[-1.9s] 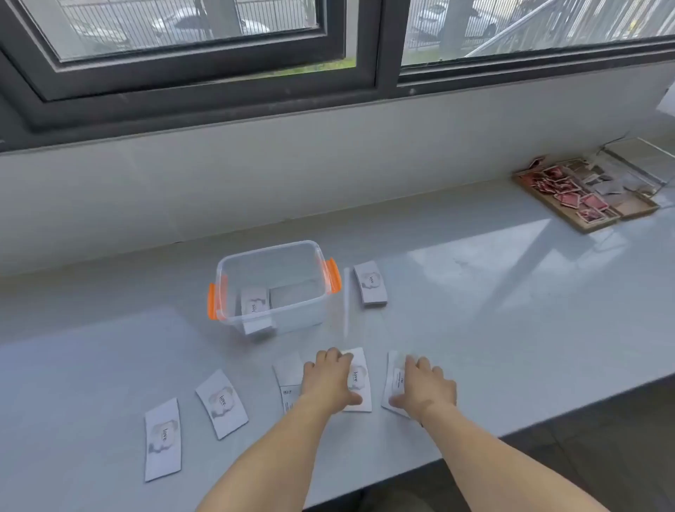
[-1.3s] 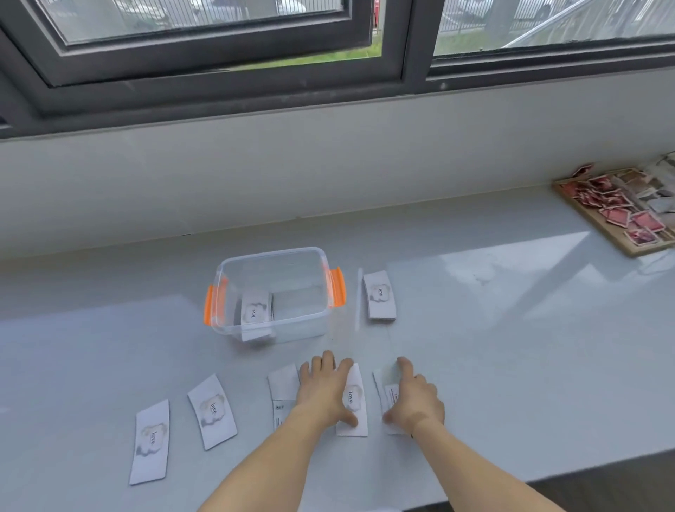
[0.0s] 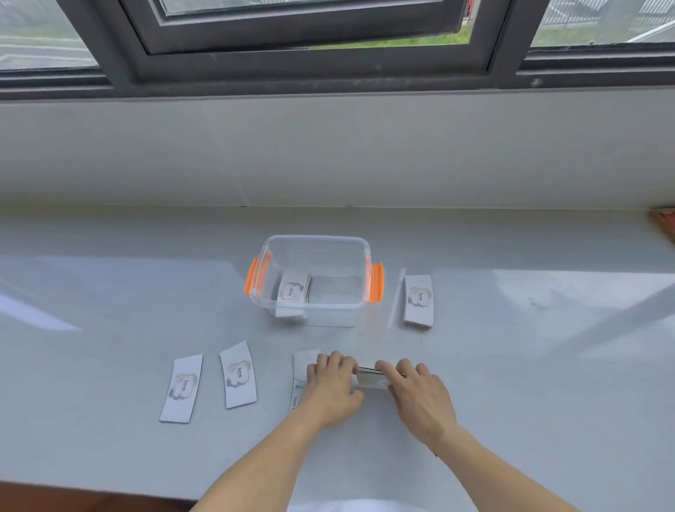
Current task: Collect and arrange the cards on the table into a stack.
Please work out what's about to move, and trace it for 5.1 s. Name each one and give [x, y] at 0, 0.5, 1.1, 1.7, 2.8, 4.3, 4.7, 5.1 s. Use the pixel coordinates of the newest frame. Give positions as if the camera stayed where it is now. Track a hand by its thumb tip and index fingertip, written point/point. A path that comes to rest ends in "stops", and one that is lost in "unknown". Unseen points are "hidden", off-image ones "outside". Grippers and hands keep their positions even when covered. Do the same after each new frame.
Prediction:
stack of white cards with label: [371, 378] [370, 376] [372, 380] [368, 383] [365, 378] [336, 373] stops
white card with text label: [302, 378] [307, 382] [340, 367] hidden hidden hidden hidden hidden
white card with cloud print: [182, 389] [182, 389] [182, 389] [182, 389] [182, 389] [182, 389] [181, 387] [214, 354]
left hand: [353, 389]/[350, 367] [314, 397]/[314, 343] [315, 368]/[324, 360] [355, 395]/[365, 379] [248, 370]/[245, 335] [245, 374]/[261, 336] [184, 397]/[200, 347] [216, 347]/[213, 333]
right hand: [397, 381]/[382, 365] [393, 381]/[379, 368] [392, 395]/[387, 372] [400, 409]/[387, 389] [389, 386]/[374, 372] [357, 380]/[341, 360] [355, 383]/[340, 361] [343, 392]/[339, 365]

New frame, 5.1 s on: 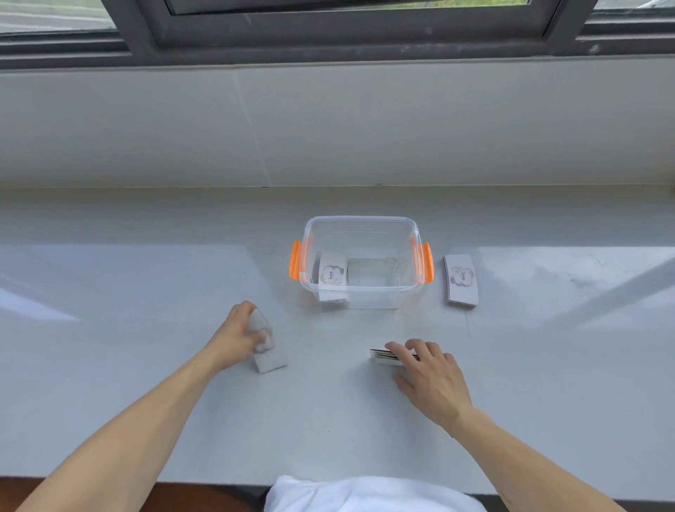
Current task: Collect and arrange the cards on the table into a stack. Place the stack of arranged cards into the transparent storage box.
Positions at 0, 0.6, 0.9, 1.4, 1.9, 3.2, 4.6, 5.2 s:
stack of white cards with label: [388, 357] [392, 354] [390, 356] [401, 358] [381, 354] [378, 361] [463, 271] [461, 269]
white card with cloud print: [266, 341] [364, 344] hidden hidden hidden hidden hidden hidden
left hand: [263, 333]/[258, 319] [340, 350]/[352, 342] [369, 364]/[386, 351] [393, 362]/[394, 351] [370, 363]/[370, 349] [360, 362]/[363, 351] [454, 273]/[451, 271] [454, 274]/[448, 277]
right hand: [399, 373]/[392, 347] [388, 376]/[394, 331] [391, 377]/[396, 344] [417, 375]/[406, 355] [394, 366]/[392, 353] [388, 367]/[390, 356] [477, 271]/[475, 270] [464, 277]/[477, 277]

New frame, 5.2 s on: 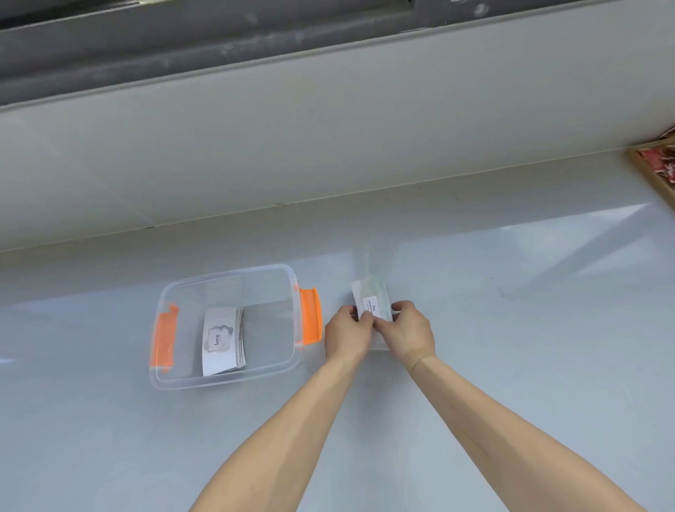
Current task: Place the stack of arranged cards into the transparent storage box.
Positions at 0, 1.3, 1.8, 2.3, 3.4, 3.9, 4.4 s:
stack of white cards with label: [372, 304] [251, 451] [220, 452] [218, 454] [220, 453] [220, 461] [239, 451]
left hand: [362, 313]/[360, 314] [239, 472]/[243, 430] [207, 469]/[208, 436] [128, 471]/[130, 431] [157, 437]/[179, 409] [191, 438]/[211, 412] [225, 477]/[231, 420]
right hand: [373, 317]/[393, 309] [279, 461]/[262, 449] [247, 470]/[235, 442] [232, 475]/[225, 436] [231, 470]/[228, 441] [240, 475]/[234, 449] [238, 464]/[238, 433]

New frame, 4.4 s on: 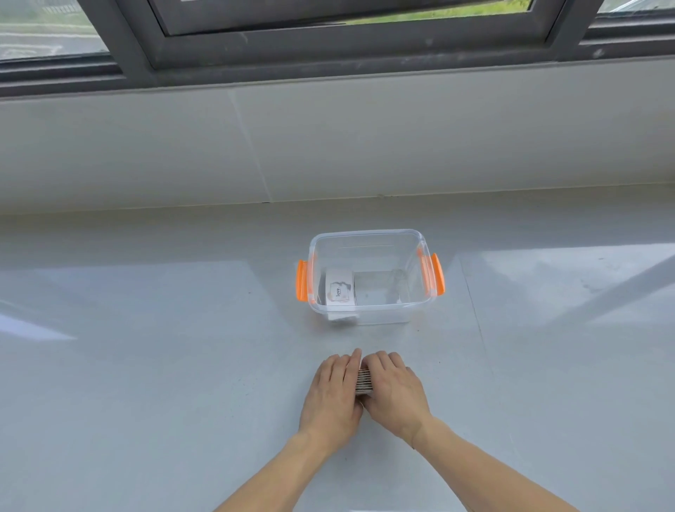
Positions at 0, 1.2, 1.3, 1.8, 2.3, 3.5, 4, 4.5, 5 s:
stack of white cards with label: [364, 382] [376, 381] [375, 382] [369, 385] [363, 380] [366, 387] [380, 366] [380, 322] [377, 268]
left hand: [352, 402]/[355, 357] [348, 402]/[352, 358] [348, 401]/[352, 357] [346, 399]/[356, 363] [341, 392]/[346, 370] [339, 397]/[344, 377] [358, 377]/[355, 349] [381, 341]/[369, 309] [371, 273]/[364, 260]
right hand: [365, 392]/[363, 367] [395, 411]/[411, 355] [385, 417]/[400, 359] [374, 400]/[369, 370] [377, 393]/[375, 370] [379, 403]/[372, 374] [387, 382]/[386, 350] [382, 336]/[390, 315] [422, 262]/[428, 240]

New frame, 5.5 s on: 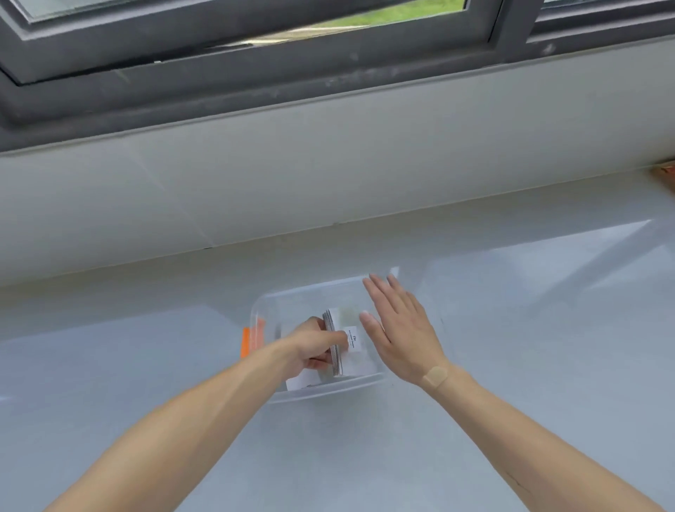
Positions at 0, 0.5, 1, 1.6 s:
left hand: [346, 345]/[341, 336] [352, 346]/[359, 338] [362, 345]/[359, 335] [378, 341]/[348, 331]

